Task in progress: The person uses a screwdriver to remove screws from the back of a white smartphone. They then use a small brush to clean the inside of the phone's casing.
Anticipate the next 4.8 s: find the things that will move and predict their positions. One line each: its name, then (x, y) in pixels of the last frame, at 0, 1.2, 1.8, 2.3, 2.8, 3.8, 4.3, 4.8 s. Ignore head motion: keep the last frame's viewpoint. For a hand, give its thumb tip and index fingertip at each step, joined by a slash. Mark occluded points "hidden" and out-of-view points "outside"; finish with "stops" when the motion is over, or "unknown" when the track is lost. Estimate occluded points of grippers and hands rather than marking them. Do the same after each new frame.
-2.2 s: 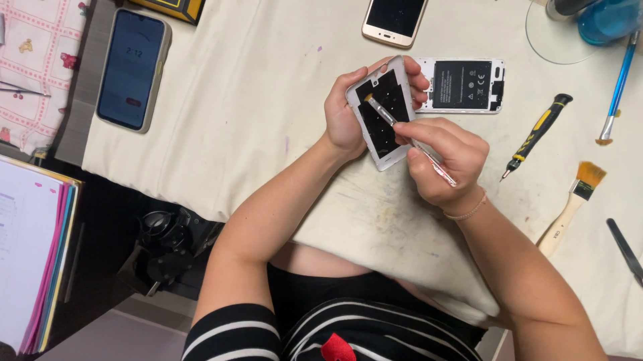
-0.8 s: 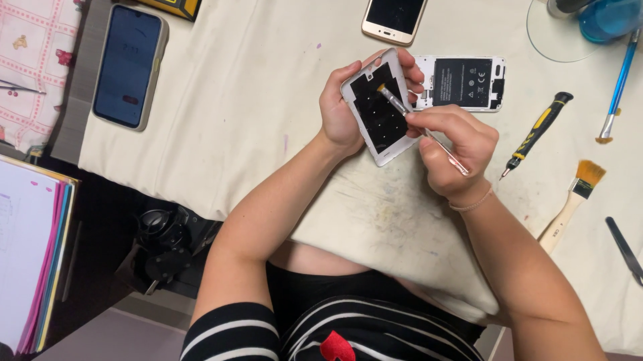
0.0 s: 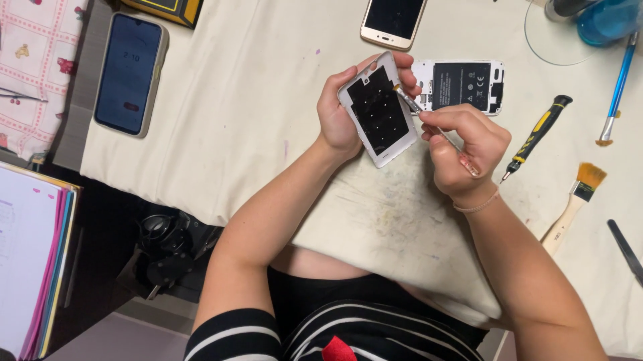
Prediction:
white phone back cover with black lining: (379, 109) (377, 108) (376, 106) (374, 103) (368, 100) (366, 98) stops
small brush with clear pink handle: (435, 131) (417, 150) (406, 157) (405, 154) (406, 146) (423, 131) (420, 134) (421, 136)
left hand: (355, 68)/(409, 61) (354, 67)/(404, 62) (354, 67)/(401, 62) (349, 64)/(399, 59) (344, 57)/(393, 51) stops
right hand: (438, 137)/(425, 121) (417, 151)/(401, 141) (411, 159)/(391, 151) (408, 156)/(391, 147) (412, 150)/(394, 139) (425, 133)/(411, 119) (423, 137)/(407, 123) (423, 141)/(406, 127)

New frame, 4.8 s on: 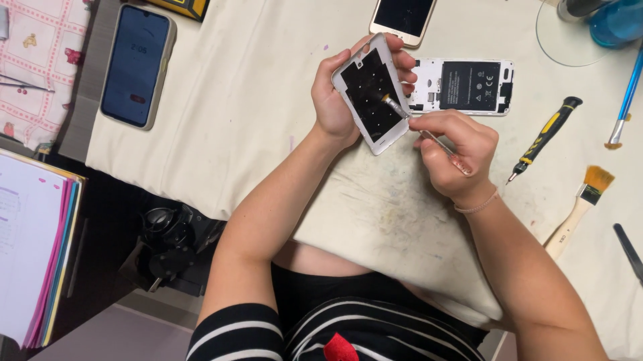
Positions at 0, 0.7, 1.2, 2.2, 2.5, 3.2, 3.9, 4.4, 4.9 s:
small brush with clear pink handle: (428, 135) (408, 148) (402, 158) (414, 151) (433, 133) (433, 137) (425, 140) (412, 150) (405, 161)
right hand: (430, 140)/(413, 126) (411, 153)/(395, 141) (404, 157)/(388, 148) (419, 152)/(403, 141) (433, 141)/(418, 125) (434, 140)/(419, 126) (429, 147)/(410, 135) (416, 154)/(399, 145) (408, 163)/(392, 155)

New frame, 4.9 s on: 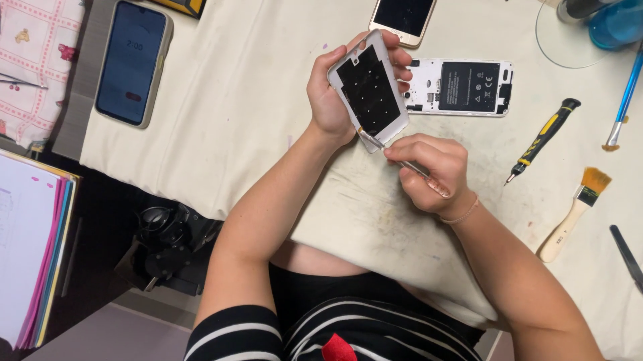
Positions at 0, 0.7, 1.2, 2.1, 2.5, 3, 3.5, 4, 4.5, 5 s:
white phone back cover with black lining: (368, 90) (368, 93) (366, 90) (386, 51) (382, 50) (374, 49) stops
small brush with clear pink handle: (404, 162) (414, 155) (426, 140) (430, 126) (435, 124) (424, 134) (412, 144) (404, 147) (405, 150) (412, 149)
left hand: (344, 48)/(395, 45) (343, 47)/(394, 45) (332, 49)/(385, 35) (351, 35)/(419, 44) (344, 40)/(423, 61) (335, 44)/(417, 59) (335, 46)/(420, 59) (337, 46)/(421, 60) (335, 45)/(418, 57) (332, 46)/(417, 54)
right hand: (406, 164)/(390, 156) (414, 154)/(401, 148) (429, 146)/(413, 134) (431, 131)/(422, 117) (435, 130)/(426, 115) (427, 136)/(419, 118) (417, 148)/(404, 133) (408, 152)/(393, 138) (408, 155)/(392, 142) (411, 152)/(397, 141)

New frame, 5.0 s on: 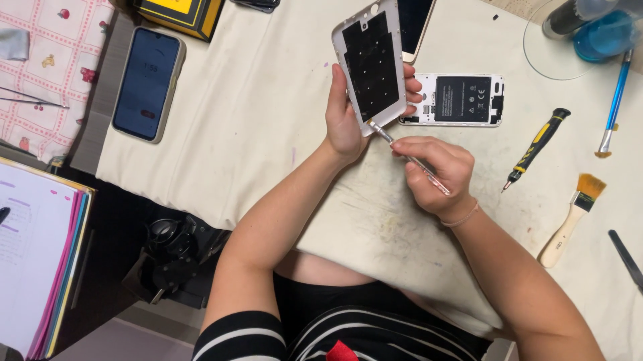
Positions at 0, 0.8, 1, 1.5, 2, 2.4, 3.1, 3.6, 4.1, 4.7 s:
small brush with clear pink handle: (410, 157) (428, 136) (431, 137) (430, 139) (420, 145) (418, 148) (409, 159) (408, 162) (416, 154) (430, 141)
right hand: (409, 160)/(396, 150) (431, 142)/(419, 126) (431, 141)/(420, 127) (431, 142)/(420, 128) (423, 147)/(411, 133) (419, 153)/(407, 138) (410, 164)/(394, 152) (410, 163)/(393, 154) (420, 155)/(405, 143) (433, 146)/(420, 131)

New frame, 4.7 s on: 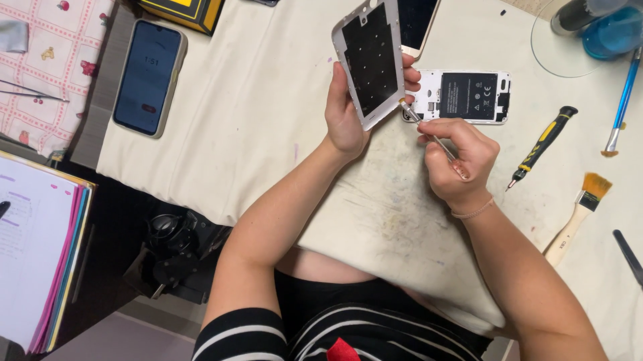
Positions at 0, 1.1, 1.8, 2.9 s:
white phone back cover with black lining: (371, 61) (417, 94) (428, 101) (374, 60)
small brush with clear pink handle: (434, 139) (474, 99) (452, 124) (425, 151)
left hand: (335, 61)/(409, 59) (387, 78)/(446, 109) (408, 85)/(436, 131) (336, 57)/(417, 61)
right hand: (437, 144)/(423, 129) (474, 114)/(469, 89) (453, 134)/(447, 113) (427, 155)/(410, 144)

